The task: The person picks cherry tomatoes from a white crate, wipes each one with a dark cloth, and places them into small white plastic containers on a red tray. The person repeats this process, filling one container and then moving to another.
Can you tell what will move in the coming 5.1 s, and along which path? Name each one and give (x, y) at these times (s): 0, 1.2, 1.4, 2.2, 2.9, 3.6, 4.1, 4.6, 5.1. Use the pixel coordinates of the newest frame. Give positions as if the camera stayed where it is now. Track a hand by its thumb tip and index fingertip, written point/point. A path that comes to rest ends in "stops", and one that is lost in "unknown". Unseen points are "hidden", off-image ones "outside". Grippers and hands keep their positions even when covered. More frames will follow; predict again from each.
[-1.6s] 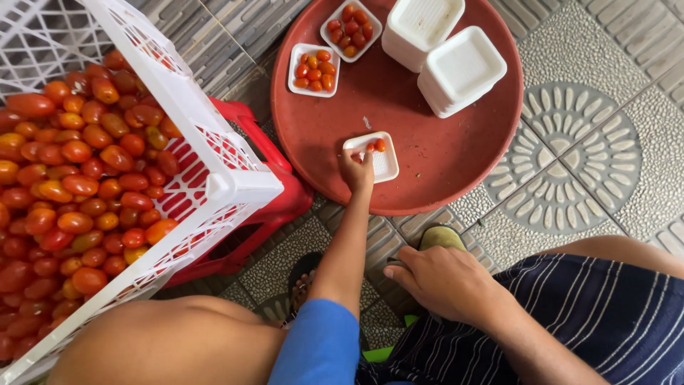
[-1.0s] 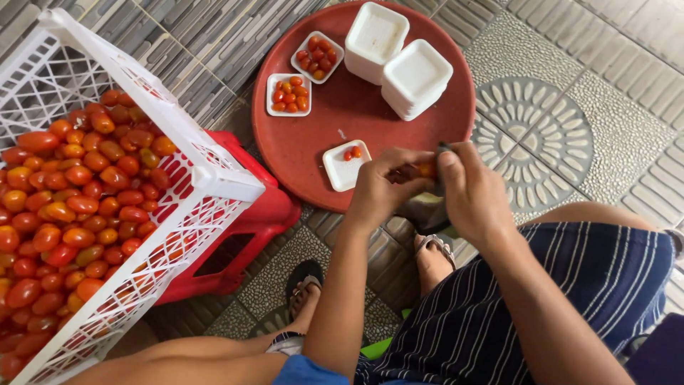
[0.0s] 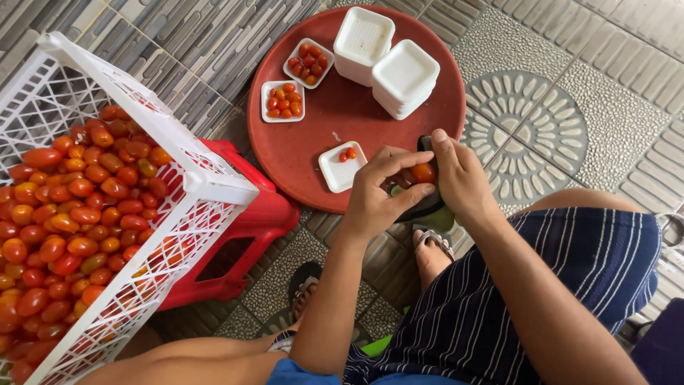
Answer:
dark grey and green cloth: (430, 203) (421, 215) (426, 207) (430, 221) (418, 211) (420, 288) (419, 282) stops
orange-red cherry tomato: (423, 172) (416, 163) (427, 176) (351, 170) (337, 162) stops
left hand: (432, 187)/(427, 150) (428, 175)/(415, 157) (435, 190)/(432, 171) (356, 169)/(352, 163) (331, 172)/(332, 159) (217, 36)/(205, 57) (205, 153)/(182, 142) (185, 136)/(172, 128) (186, 155)/(177, 135)
right hand: (438, 134)/(419, 158) (429, 136)/(412, 158) (432, 135)/(418, 160) (374, 250)/(390, 265) (373, 250)/(400, 260) (381, 263)/(398, 269) (384, 253)/(406, 261) (381, 251)/(405, 259) (379, 251)/(400, 255)

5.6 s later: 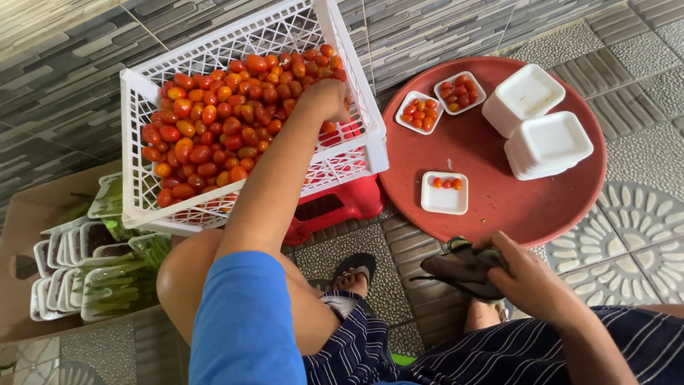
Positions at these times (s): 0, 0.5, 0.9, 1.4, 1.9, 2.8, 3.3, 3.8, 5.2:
dark grey and green cloth: (466, 268) (491, 245) (520, 236) (509, 234) (529, 263) (549, 265) (537, 269) (525, 260) (542, 252)
small red cherry tomato: hidden hidden hidden (488, 137) (560, 234) (586, 241) (592, 231) (537, 206) (508, 175)
oval orange cherry tomato: hidden hidden hidden (508, 119) (518, 235) (528, 238) (532, 228) (506, 211) hidden
left hand: (343, 119)/(348, 110) (332, 106)/(337, 106) (331, 92)/(327, 94) (499, 103)/(503, 125) (538, 249)/(552, 227) (563, 259)/(576, 240) (573, 250)/(585, 228) (538, 225)/(537, 206) (504, 188)/(502, 177)
right hand: (501, 274)/(480, 253) (540, 221)/(519, 217) (570, 210)/(540, 204) (595, 221)/(577, 201) (570, 216)/(544, 208) (604, 203)/(546, 203) (594, 204)/(553, 227) (566, 204)/(522, 230) (581, 230)/(564, 254)

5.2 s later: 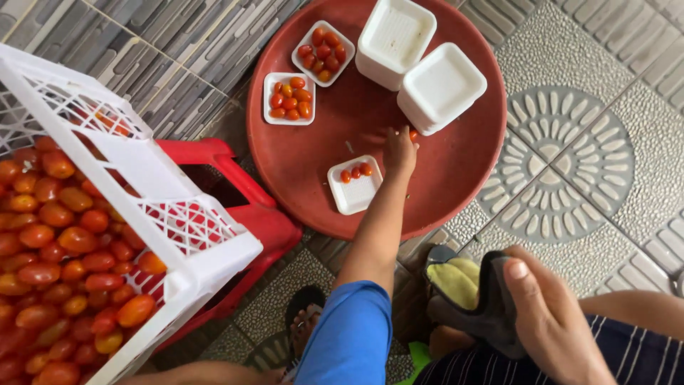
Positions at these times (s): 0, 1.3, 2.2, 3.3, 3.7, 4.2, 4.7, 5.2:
dark grey and green cloth: (476, 299) (491, 341) (478, 333) (501, 320) (500, 355) (502, 321) (484, 314) (523, 347)
small red cherry tomato: (414, 136) (440, 217) (335, 189) (341, 187) stops
oval orange cherry tomato: hidden (411, 219) hidden (474, 292) (537, 311) (503, 274) (516, 270) (363, 177)
left hand: (415, 145)/(409, 133) (445, 222)/(435, 201) (334, 186)/(336, 180) (535, 320)/(538, 298) (537, 329)/(551, 297) (515, 297)/(524, 268) (522, 303)/(528, 268) (364, 181)/(361, 168)
right hand: (509, 260)/(500, 290) (532, 272)/(503, 299) (512, 284)/(494, 314) (538, 240)/(503, 239) (558, 253)/(511, 281) (527, 246)/(488, 243) (518, 237)/(488, 243) (567, 269)/(514, 298)

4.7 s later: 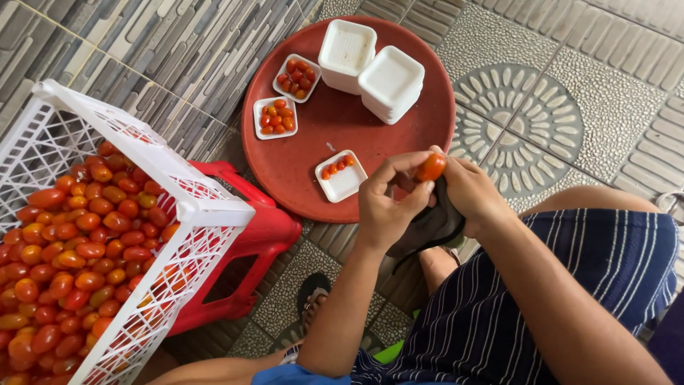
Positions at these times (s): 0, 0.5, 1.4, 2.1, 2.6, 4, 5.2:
dark grey and green cloth: (431, 222) (442, 218) (431, 215) (422, 243) (423, 244) (412, 218) (430, 242)
oval orange cherry tomato: (431, 167) (341, 162) (353, 176) stops
plump red cherry tomato: hidden hidden hidden hidden hidden (377, 184) (427, 216)
red cherry tomato: hidden hidden hidden hidden hidden (350, 190) (397, 212)
left hand: (435, 186)/(427, 153) (341, 164)/(337, 155) (353, 181)/(349, 179) (87, 136)/(91, 129) (178, 187)/(167, 167) (375, 202)/(383, 176) (435, 235)/(428, 208)
right hand: (437, 151)/(423, 167) (454, 149)/(430, 185) (449, 151)/(427, 185) (429, 167)/(412, 195) (430, 169)/(413, 193) (432, 149)/(410, 158) (432, 152)/(399, 192)

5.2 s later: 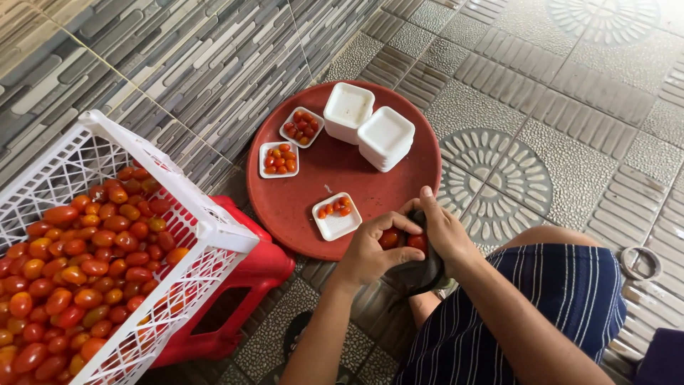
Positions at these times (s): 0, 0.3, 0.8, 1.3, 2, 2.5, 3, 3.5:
dark grey and green cloth: (419, 267) (415, 263) (417, 255) (409, 251) (410, 269) (423, 260) (422, 263) (420, 255)
plump red cherry tomato: (416, 243) (421, 230) (417, 229) (416, 230) (413, 232) (411, 215) (407, 222) (415, 220)
left hand: (423, 260)/(417, 236) (425, 239)/(424, 216) (420, 239)/(419, 211) (416, 240)/(406, 223) (415, 234)/(418, 222) (419, 225)/(407, 201) (417, 233)/(403, 214) (422, 230)/(415, 206)
right hand: (419, 187)/(391, 222) (430, 186)/(406, 211) (428, 184)/(406, 213) (406, 200)/(393, 208) (416, 188)/(395, 219) (417, 189)/(407, 215) (413, 195)/(405, 217) (423, 181)/(403, 203)

